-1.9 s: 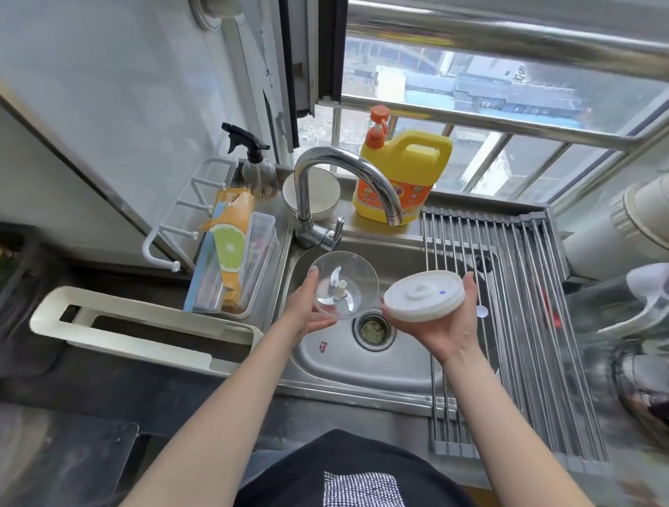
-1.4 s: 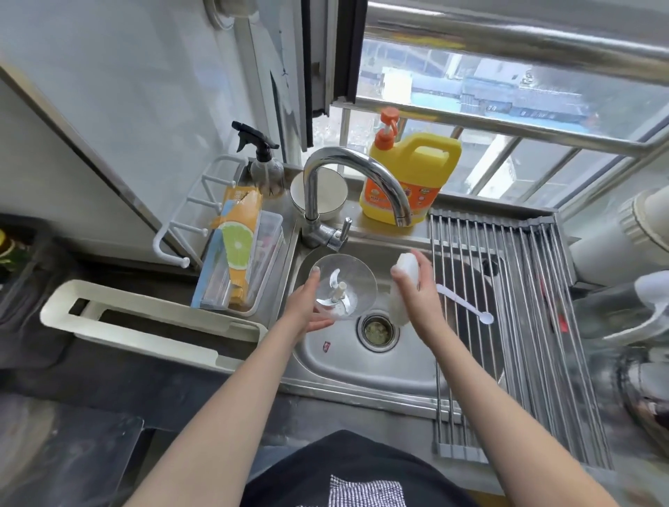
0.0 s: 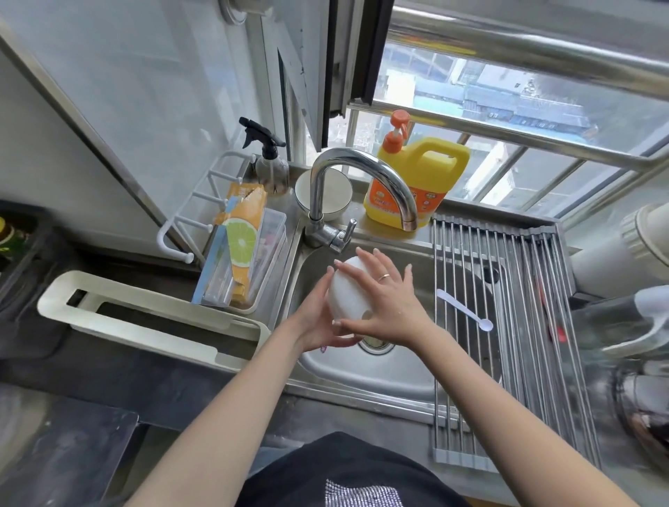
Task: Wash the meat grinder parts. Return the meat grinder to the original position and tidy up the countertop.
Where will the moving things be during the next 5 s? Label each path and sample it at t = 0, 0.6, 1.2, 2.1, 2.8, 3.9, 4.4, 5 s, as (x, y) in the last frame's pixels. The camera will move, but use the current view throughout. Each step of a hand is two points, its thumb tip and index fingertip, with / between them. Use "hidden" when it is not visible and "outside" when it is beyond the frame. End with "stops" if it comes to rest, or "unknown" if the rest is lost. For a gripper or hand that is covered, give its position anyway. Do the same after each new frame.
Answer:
clear grinder bowl with blades: (334, 298) (330, 296) (331, 300) (345, 310) (378, 301) outside outside hidden
round white grinder lid: (351, 291) (346, 291) (350, 300) (362, 295) (386, 295) outside outside hidden
left hand: (334, 266)/(367, 293) (329, 257)/(366, 280) (354, 258)/(368, 285) (350, 260)/(376, 273) (363, 253)/(368, 276) outside outside unknown
right hand: (335, 322)/(337, 260) (334, 320)/(328, 261) (339, 341)/(324, 280) (348, 300)/(350, 258) (392, 280)/(398, 260) outside outside unknown

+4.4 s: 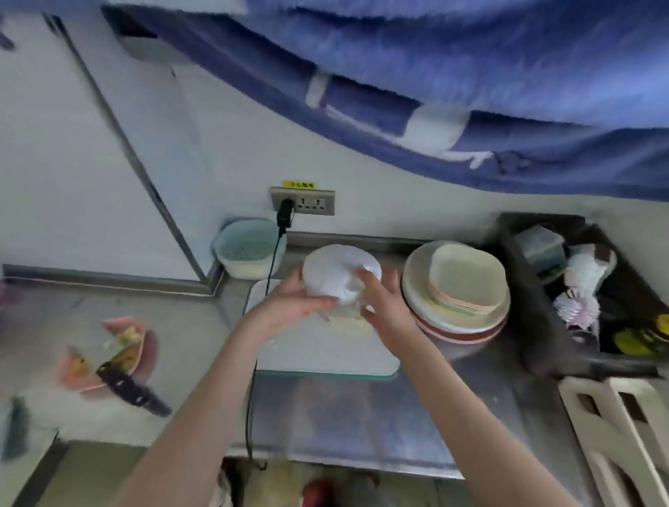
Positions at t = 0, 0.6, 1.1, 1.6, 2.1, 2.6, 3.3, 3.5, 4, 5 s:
round white grinder lid: (341, 272) (235, 234) (238, 228) (236, 232) (242, 234) stops
small clear box of minced garlic: (348, 318) (348, 318) (348, 318) (348, 318) (348, 318) (348, 318) (341, 315) (332, 324) (323, 325) (294, 295)
left hand: (341, 305)/(323, 267) (256, 263)/(199, 225) (250, 253)/(222, 206) (250, 256)/(226, 214) (245, 256)/(233, 233) (232, 261)/(231, 236) (305, 314)/(308, 304) (313, 322)/(309, 324) (311, 317)/(309, 323) (267, 251)/(265, 274)
right hand: (356, 270)/(365, 267) (226, 242)/(252, 202) (235, 234)/(251, 206) (232, 245)/(241, 214) (247, 254)/(250, 225) (259, 235)/(241, 231) (339, 314)/(341, 296) (323, 331)/(326, 307) (310, 349)/(317, 305) (278, 306)/(301, 282)

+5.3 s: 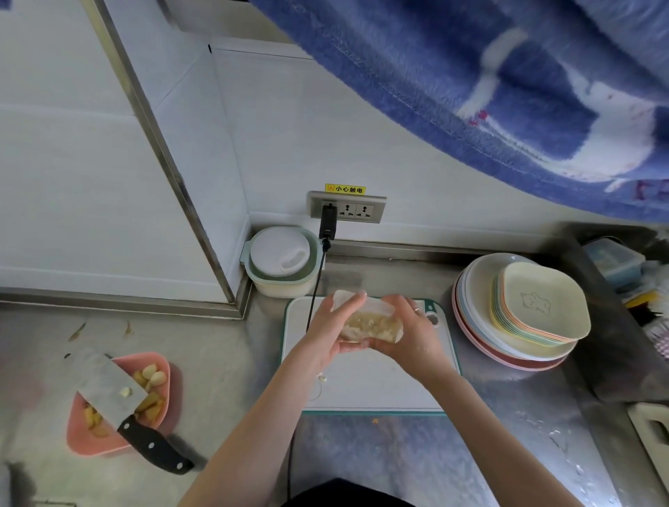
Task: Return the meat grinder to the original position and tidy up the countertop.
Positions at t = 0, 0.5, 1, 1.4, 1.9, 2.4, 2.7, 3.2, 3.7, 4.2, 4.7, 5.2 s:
small clear box of minced garlic: (369, 320) (369, 322) (369, 308) (361, 274) stops
black-handled cleaver: (119, 407) (119, 407) (119, 407) (119, 407) (119, 407) (118, 405) (158, 376) (211, 362) (144, 407) (100, 434) (144, 408) (221, 375)
pink bowl of ginger and garlic: (119, 404) (119, 404) (119, 404) (119, 404) (119, 404) (119, 404) (119, 404) (119, 404) (119, 404) (137, 395) (203, 369) (286, 352)
small garlic piece: (125, 392) (125, 392) (125, 392) (125, 392) (125, 392) (125, 392) (168, 368) (223, 365) (171, 378) hidden hidden hidden
left hand: (369, 290)/(356, 296) (373, 303)/(357, 296) (355, 357)/(336, 298) (320, 347)/(315, 309) (285, 343)/(295, 332) (159, 418)/(137, 429) (184, 419)/(164, 423) (234, 424)/(213, 412) (172, 465)/(147, 463) (129, 482)/(107, 487) (161, 454)/(143, 451) (217, 426)/(205, 425)
right hand: (361, 341)/(377, 304) (374, 311)/(375, 306) (376, 336)/(382, 287) (371, 296)/(372, 255) (338, 315)/(327, 297) (205, 380)/(191, 381) (188, 372)/(183, 355) (217, 375)/(225, 355) (173, 378)/(175, 375) (158, 378)/(186, 360) (221, 351)/(222, 350) (315, 336)/(321, 337)

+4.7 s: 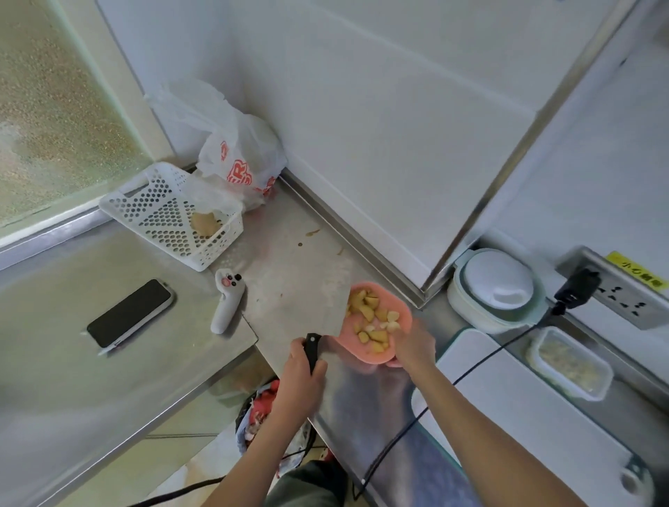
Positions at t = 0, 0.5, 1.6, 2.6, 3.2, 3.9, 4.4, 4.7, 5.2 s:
black-handled cleaver: (324, 317) (381, 339) (379, 380) stops
pink bowl of ginger and garlic: (371, 323) (446, 371) (550, 445) outside outside outside stops
left hand: (318, 358)/(310, 345) (358, 374)/(350, 365) (519, 411)/(515, 408) outside outside (501, 428)/(505, 405) (424, 409)/(427, 371) (416, 398)/(415, 380) (398, 382)/(396, 360)
right hand: (396, 324)/(394, 322) (488, 383)/(493, 390) (601, 471)/(597, 478) outside outside outside/(626, 477) outside outside outside

